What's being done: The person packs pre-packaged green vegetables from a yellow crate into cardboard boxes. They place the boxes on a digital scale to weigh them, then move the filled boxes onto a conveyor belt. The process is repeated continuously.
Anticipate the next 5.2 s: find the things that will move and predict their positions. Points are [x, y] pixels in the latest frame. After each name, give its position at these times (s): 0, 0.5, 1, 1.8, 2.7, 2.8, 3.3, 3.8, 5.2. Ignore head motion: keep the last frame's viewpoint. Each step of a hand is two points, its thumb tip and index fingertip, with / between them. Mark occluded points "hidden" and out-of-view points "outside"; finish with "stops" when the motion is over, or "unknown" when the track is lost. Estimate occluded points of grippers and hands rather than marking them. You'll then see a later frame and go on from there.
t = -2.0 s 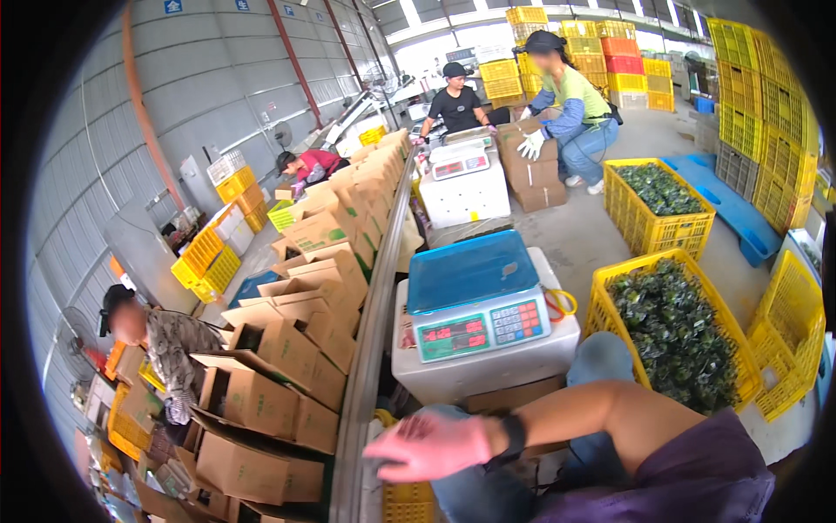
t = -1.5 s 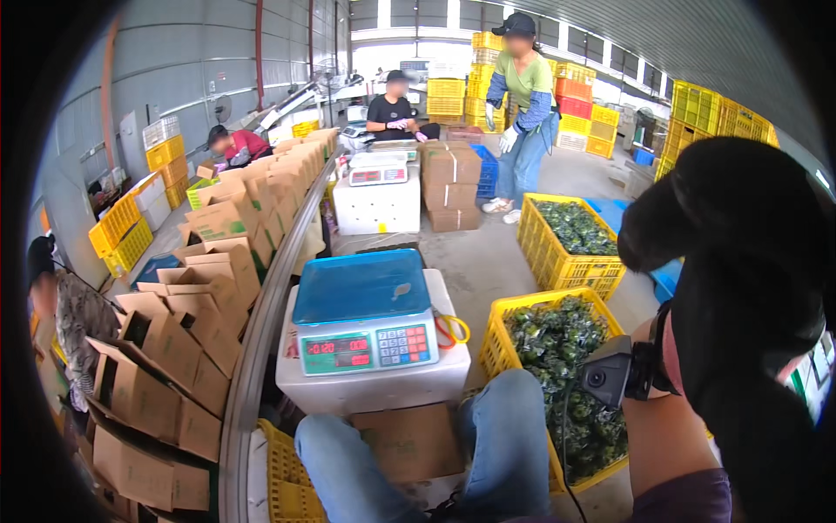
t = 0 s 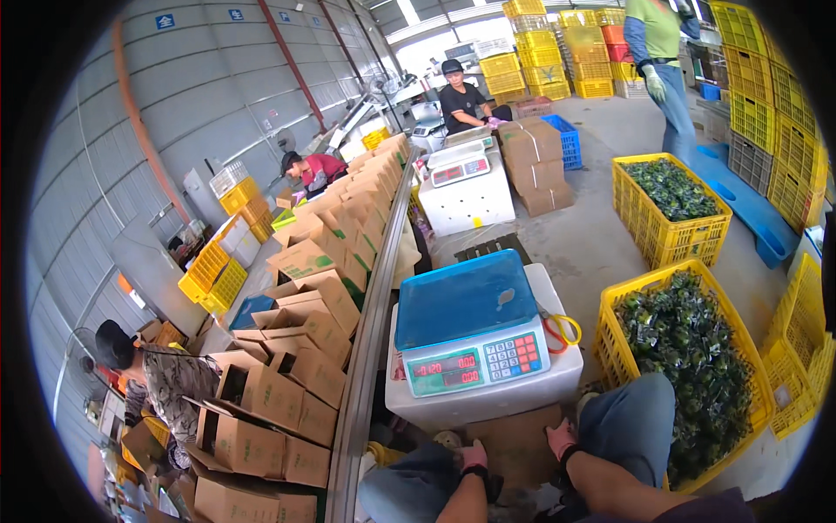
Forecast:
cardboard box with green print: [516, 447] [514, 453] [516, 447] [516, 448] [521, 442] [525, 444] [519, 443] [564, 331] [690, 370]
left hand: [478, 437]/[456, 448] [477, 442]/[459, 442] [471, 425]/[472, 424] [518, 454]/[487, 431] [509, 438]/[504, 409] [512, 442]/[508, 413] [499, 466]/[500, 417] [525, 392]/[492, 312] [689, 346]/[683, 352]
right hand: [545, 429]/[564, 420] [551, 428]/[572, 421] [554, 395]/[575, 382] [531, 425]/[549, 403] [658, 379]/[665, 352] [706, 363]/[719, 337] [668, 370]/[676, 339] [702, 432]/[705, 400] [708, 431]/[727, 388]

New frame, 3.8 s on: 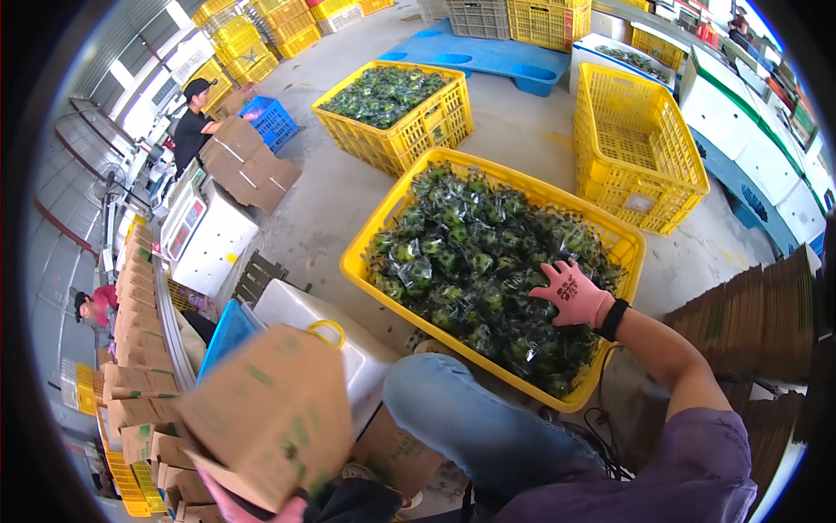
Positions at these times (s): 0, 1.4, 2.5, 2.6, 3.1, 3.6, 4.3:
cardboard box with green print: [268, 416] [487, 278] [410, 249] [419, 250] [307, 260] [212, 411] [235, 405]
bunch of plastic-wrapped green produce: [549, 290] [551, 279] [200, 369] stops
left hand: [289, 490]/[209, 449] [460, 265]/[462, 270] [352, 294]/[374, 266] [351, 292]/[374, 260] [276, 343]/[284, 309] [223, 475]/[214, 441] [250, 471]/[246, 444]
right hand: [555, 320]/[533, 289] [563, 309]/[553, 255] [406, 270]/[378, 213] [405, 293]/[379, 243] [302, 388]/[214, 369] [224, 475]/[165, 471] [210, 466]/[159, 456]

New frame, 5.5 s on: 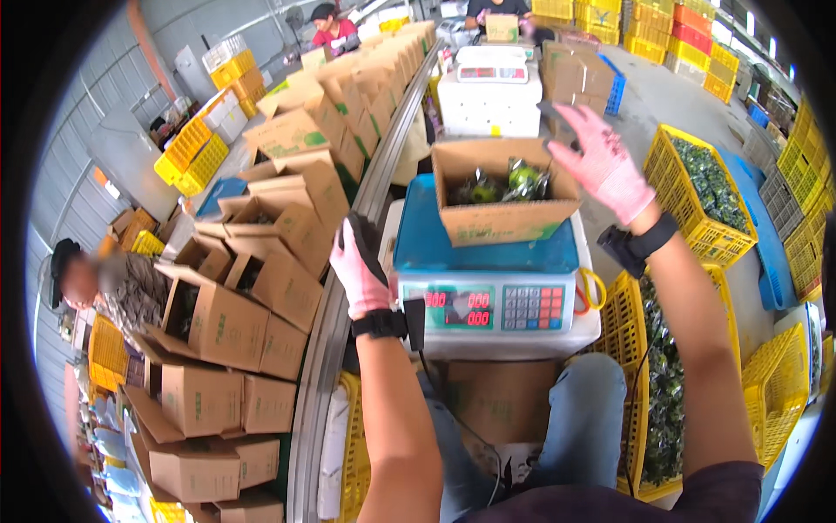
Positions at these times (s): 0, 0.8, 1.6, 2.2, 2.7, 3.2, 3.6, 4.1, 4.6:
cardboard box with green print: [504, 194] [504, 194] [504, 194] [521, 177] [510, 165] outside [227, 522] [237, 492] outside
left hand: [345, 219]/[355, 213] [374, 212]/[362, 196] [479, 215]/[435, 172] [474, 205]/[449, 191] [427, 199]/[467, 177] outside/[279, 509] outside/[239, 517] [234, 516]/[221, 512] [467, 407]/[456, 377]
right hand: [555, 144]/[554, 104] [630, 187]/[629, 162] [581, 156]/[571, 135] [559, 157]/[550, 149] [607, 179]/[592, 162] outside/[317, 498] [246, 522]/[239, 508] [280, 514]/[272, 490] [539, 371]/[538, 356]

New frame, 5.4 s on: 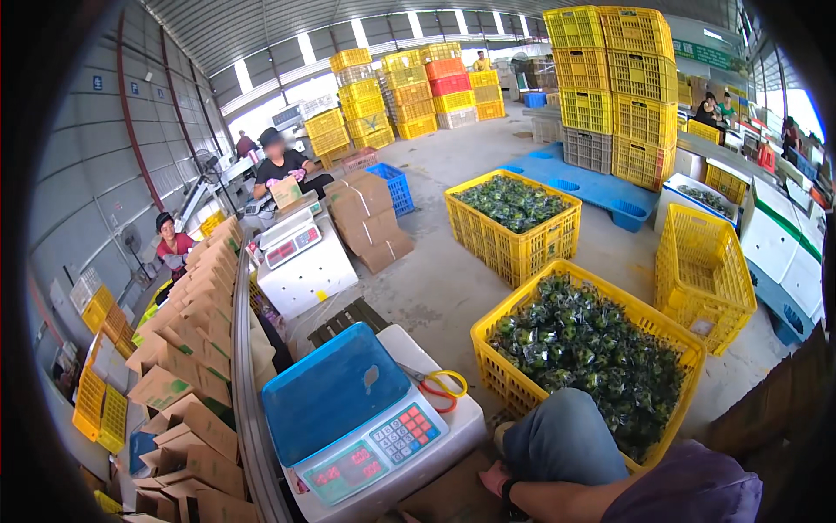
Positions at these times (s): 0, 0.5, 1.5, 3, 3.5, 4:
cardboard box with green print: [451, 494] [438, 504] [468, 482] [469, 495] [459, 508] [452, 505]
left hand: [410, 506]/[400, 499] [400, 516]/[386, 502] [428, 499]/[417, 502] [471, 507]/[446, 484] outside/[436, 494] outside/[432, 488]
right hand: [473, 471]/[493, 462] [464, 442]/[485, 429] [466, 461]/[462, 434] [642, 333]/[643, 306] [561, 400]/[546, 377] [634, 383]/[629, 354]

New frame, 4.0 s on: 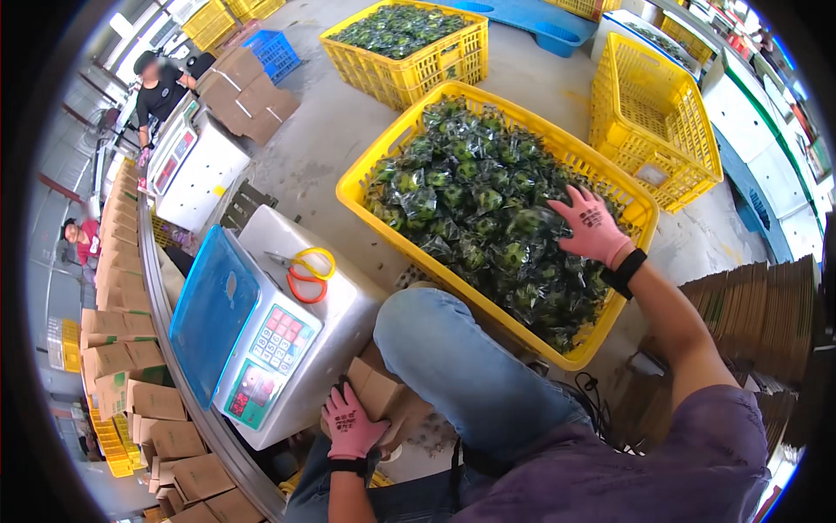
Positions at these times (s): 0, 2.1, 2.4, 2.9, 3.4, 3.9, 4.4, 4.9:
cardboard box with green print: [372, 396] [476, 210] [428, 200] [337, 189] [393, 183] [438, 184] [412, 176] [381, 179]
bunch of plastic-wrapped green produce: [555, 229] hidden [471, 164] [313, 214] [313, 214] [313, 214] hidden hidden
bunch of plastic-wrapped green produce: hidden hidden hidden [532, 264] [542, 241] [584, 107] [406, 159] [169, 315]
left hand: [386, 424]/[341, 385] [436, 191]/[444, 193] [368, 209]/[389, 197] [330, 234]/[353, 214] [328, 223]/[354, 202] [357, 213]/[383, 191] [339, 216]/[368, 187] [306, 228]/[340, 185]
right hand: [560, 242]/[551, 204] [500, 203]/[490, 183] [477, 123]/[469, 94] [517, 281]/[520, 227] [542, 221]/[545, 197] [571, 99]/[571, 49] [425, 216]/[409, 155] [389, 204]/[373, 137]

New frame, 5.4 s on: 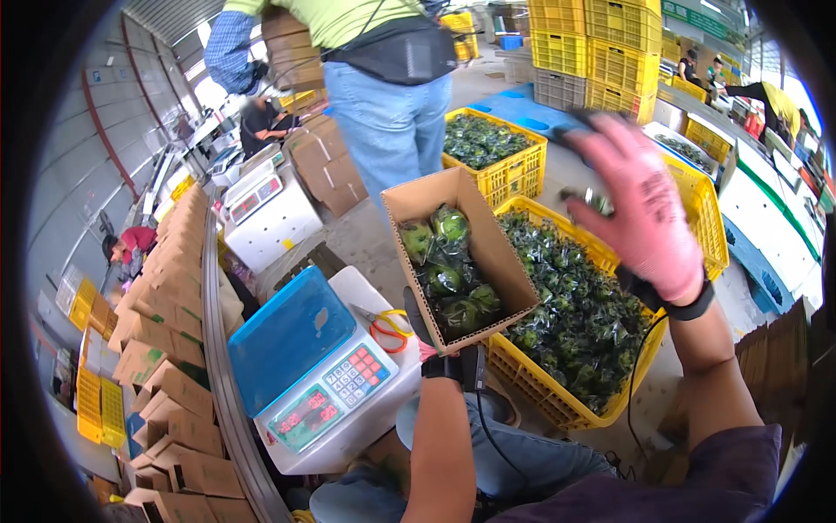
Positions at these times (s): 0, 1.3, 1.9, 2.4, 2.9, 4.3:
cardboard box with green print: [457, 259] [323, 282] [267, 324] [267, 324] [267, 324] [289, 285]
left hand: [407, 294]/[431, 271] [257, 338]/[289, 302] [211, 385]/[210, 380] [200, 413]/[189, 407] [225, 385]/[204, 382] [266, 332]/[271, 318]
right hand: [572, 207]/[567, 155] [389, 245]/[366, 212] [275, 279]/[261, 251] [249, 302]/[232, 278] [239, 320]/[225, 301] [351, 262]/[340, 245]

